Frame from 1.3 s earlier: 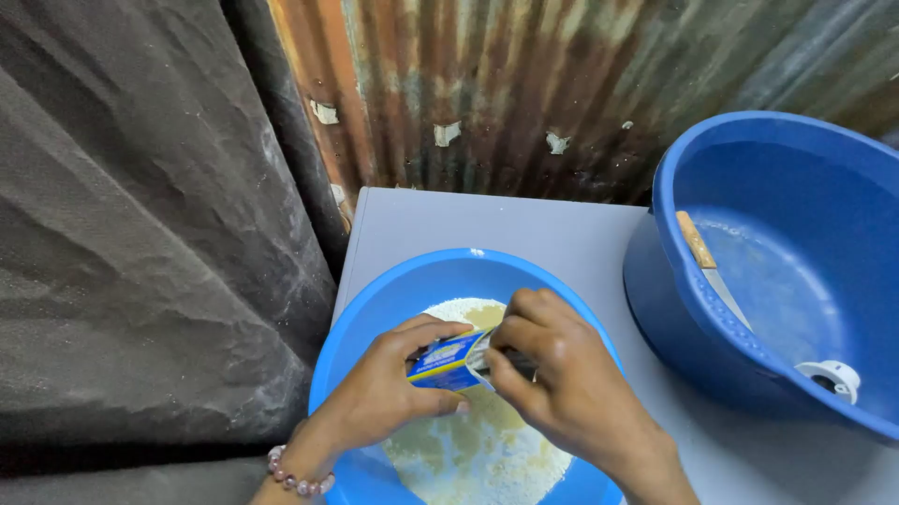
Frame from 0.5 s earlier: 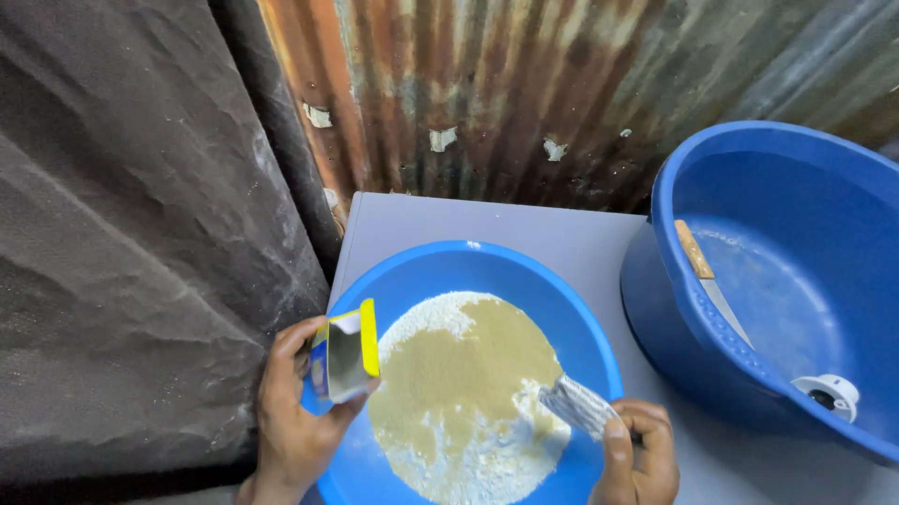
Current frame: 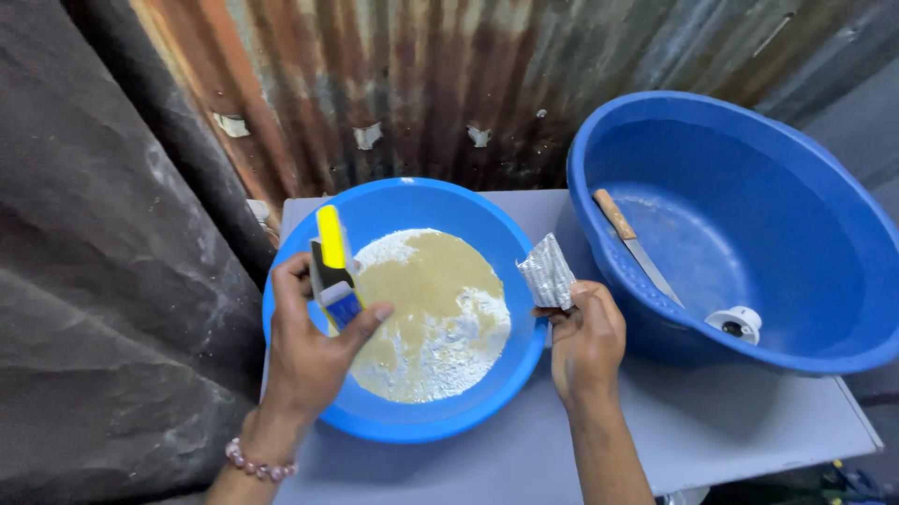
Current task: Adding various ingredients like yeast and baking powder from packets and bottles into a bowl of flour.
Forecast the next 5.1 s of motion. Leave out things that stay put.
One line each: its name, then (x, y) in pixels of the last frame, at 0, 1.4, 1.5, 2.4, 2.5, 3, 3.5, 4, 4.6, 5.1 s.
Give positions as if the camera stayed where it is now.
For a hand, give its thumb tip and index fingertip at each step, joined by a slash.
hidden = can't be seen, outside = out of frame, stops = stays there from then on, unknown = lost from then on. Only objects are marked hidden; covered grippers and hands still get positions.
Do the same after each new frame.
small blue and yellow box: (334, 278) (605, 393) stops
white printed sachet: (548, 275) (532, 390) (506, 369) (441, 307) (444, 308) (441, 302) (450, 260) stops
left hand: (387, 311)/(327, 263) (522, 374)/(526, 363) (494, 346)/(496, 345) (401, 274)/(418, 264) (405, 278)/(435, 263) (390, 283)/(415, 275) (404, 254)/(413, 225) (407, 252)/(417, 244) (416, 257)/(416, 254) (415, 268)/(408, 265)
right hand: (577, 290)/(564, 293) (570, 375)/(543, 371) (518, 383)/(512, 343) (460, 320)/(452, 293) (459, 319)/(452, 293) (462, 321)/(472, 281) (473, 268)/(486, 237) (460, 269)/(465, 227) (467, 268)/(461, 242) (464, 268)/(458, 246)

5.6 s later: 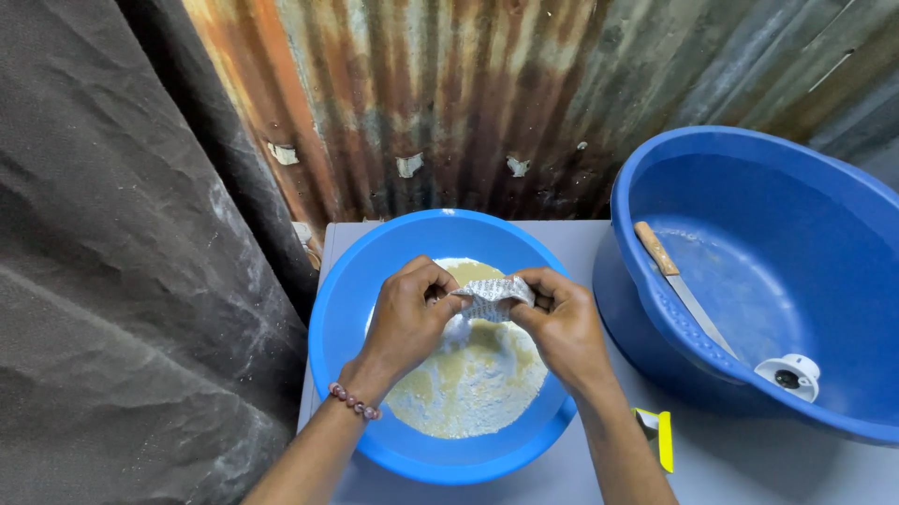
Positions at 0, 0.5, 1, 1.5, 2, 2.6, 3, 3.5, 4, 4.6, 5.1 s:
white printed sachet: (493, 297) (495, 298) (495, 298) (502, 297) (537, 283) (518, 301) (541, 297) (507, 313) (501, 315) (468, 323) (471, 321)
left hand: (463, 299)/(456, 296) (454, 296)/(453, 281) (410, 311)/(416, 299) (383, 321)/(395, 315) (383, 324)/(396, 321) (381, 328)/(396, 323) (383, 332)/(401, 323) (494, 325)/(491, 326) (480, 309)/(476, 320) (454, 309)/(456, 309) (451, 307)/(455, 308)
right hand: (512, 308)/(502, 282) (518, 305)/(514, 287) (517, 305)/(520, 286) (522, 306)/(528, 294) (550, 300)/(551, 282) (534, 313)/(544, 307) (551, 316)/(546, 324) (515, 328)/(498, 325) (509, 334)/(484, 325) (505, 306)/(493, 286) (498, 306)/(487, 292)

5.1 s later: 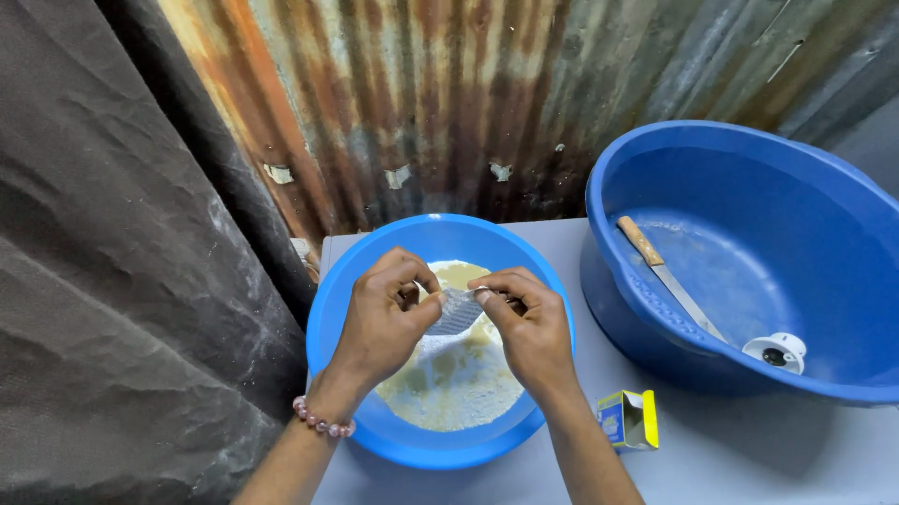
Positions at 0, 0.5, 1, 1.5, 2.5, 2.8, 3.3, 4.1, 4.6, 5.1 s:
white printed sachet: (454, 310) (458, 310) (449, 320) (454, 327) (471, 340) (474, 339) (495, 344) (608, 374) (664, 421) (685, 444)
left hand: (434, 298)/(438, 298) (441, 295)/(437, 296) (437, 294)/(437, 299) (429, 297)/(431, 289) (459, 316)/(457, 314) (455, 309)/(468, 307) (492, 327)/(492, 327) (607, 358)/(601, 352) (655, 388)/(646, 403) (637, 419)/(642, 376)
right hand: (479, 295)/(468, 282) (489, 289)/(478, 280) (472, 301)/(462, 289) (482, 300)/(490, 288) (485, 315)/(488, 300) (503, 329)/(501, 308) (531, 329)/(525, 311) (631, 379)/(630, 360) (685, 405)/(676, 405) (711, 431)/(704, 431)

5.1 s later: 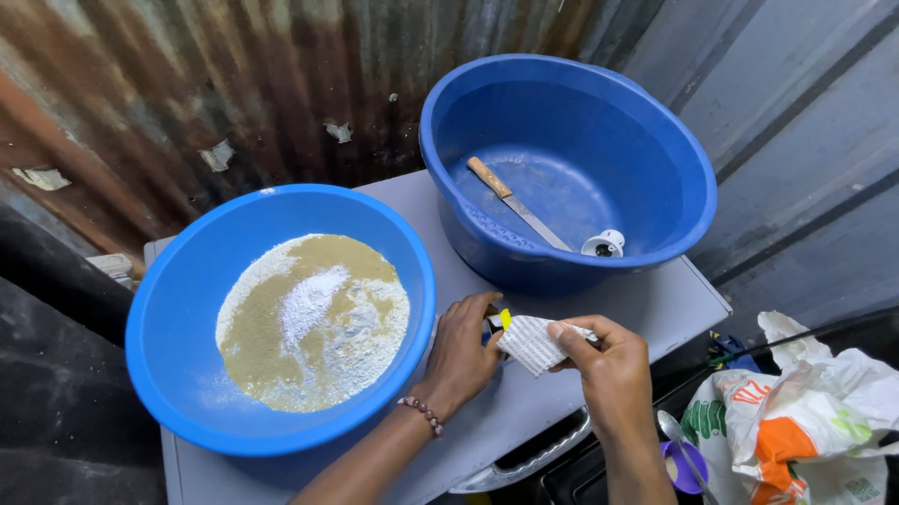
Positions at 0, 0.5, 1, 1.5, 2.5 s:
small blue and yellow box: (497, 331) (502, 347) (504, 348) (501, 348) (500, 357)
white printed sachet: (535, 344) (544, 330) (523, 333) (501, 340) hidden
left hand: (504, 337)/(501, 298) (483, 331)/(492, 325) (484, 338)/(499, 311) (474, 342)/(495, 319) (490, 384)/(476, 323)
right hand: (551, 326)/(548, 328) (560, 322)/(558, 321) (541, 329)/(539, 327) (515, 340)/(518, 337) (557, 465)/(564, 441)

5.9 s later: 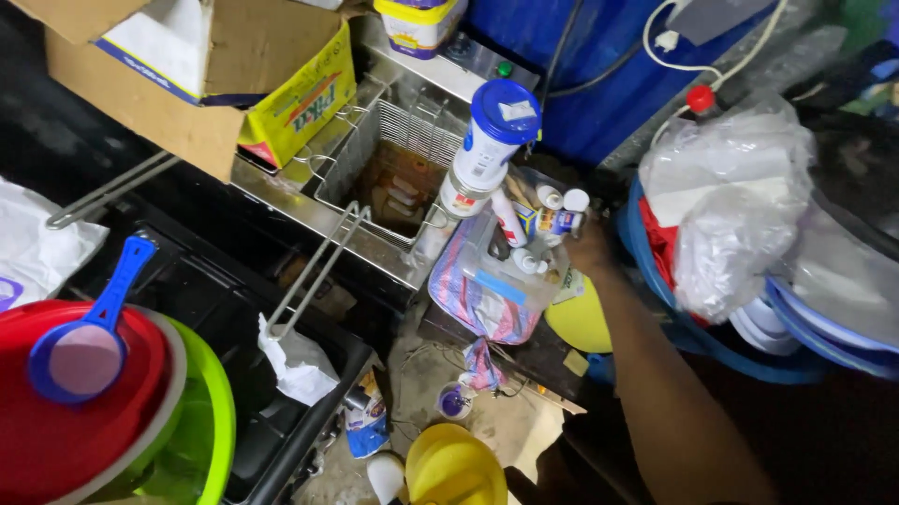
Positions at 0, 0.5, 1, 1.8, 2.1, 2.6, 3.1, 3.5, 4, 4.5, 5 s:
small blue and white bottle: (556, 222) (557, 233) (398, 426) outside hidden hidden hidden hidden hidden hidden hidden
white bottle cap: (577, 222) (577, 236) (429, 417) hidden hidden hidden hidden hidden hidden hidden hidden
right hand: (563, 227)/(572, 218) (567, 242)/(581, 224) (418, 442)/(428, 404) unknown

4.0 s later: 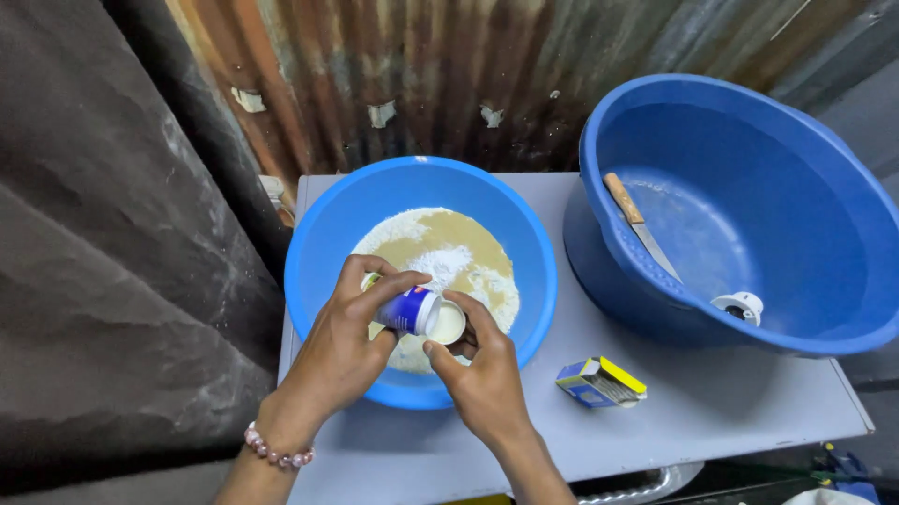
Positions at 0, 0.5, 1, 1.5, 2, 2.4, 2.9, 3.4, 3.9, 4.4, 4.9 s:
small blue and white bottle: (407, 309) (393, 266) (387, 270) (390, 272) (391, 278) (390, 271) (392, 265) (393, 272) (391, 266) stops
white bottle cap: (445, 323) (433, 286) (433, 286) (433, 291) (433, 293) (433, 291) (436, 289) stops
left hand: (376, 335)/(427, 278) (359, 285)/(411, 236) (362, 288)/(408, 246) (370, 294)/(407, 242) (363, 296)/(410, 251) (367, 289)/(407, 243) (387, 287)/(409, 237) (363, 290)/(408, 248) (369, 287)/(409, 238) (384, 282)/(407, 233) (383, 284)/(405, 232)
right hand: (431, 345)/(440, 294) (413, 303)/(429, 261) (413, 304)/(430, 261) (412, 308)/(427, 263) (412, 311)/(428, 266) (413, 309)/(429, 266) stops

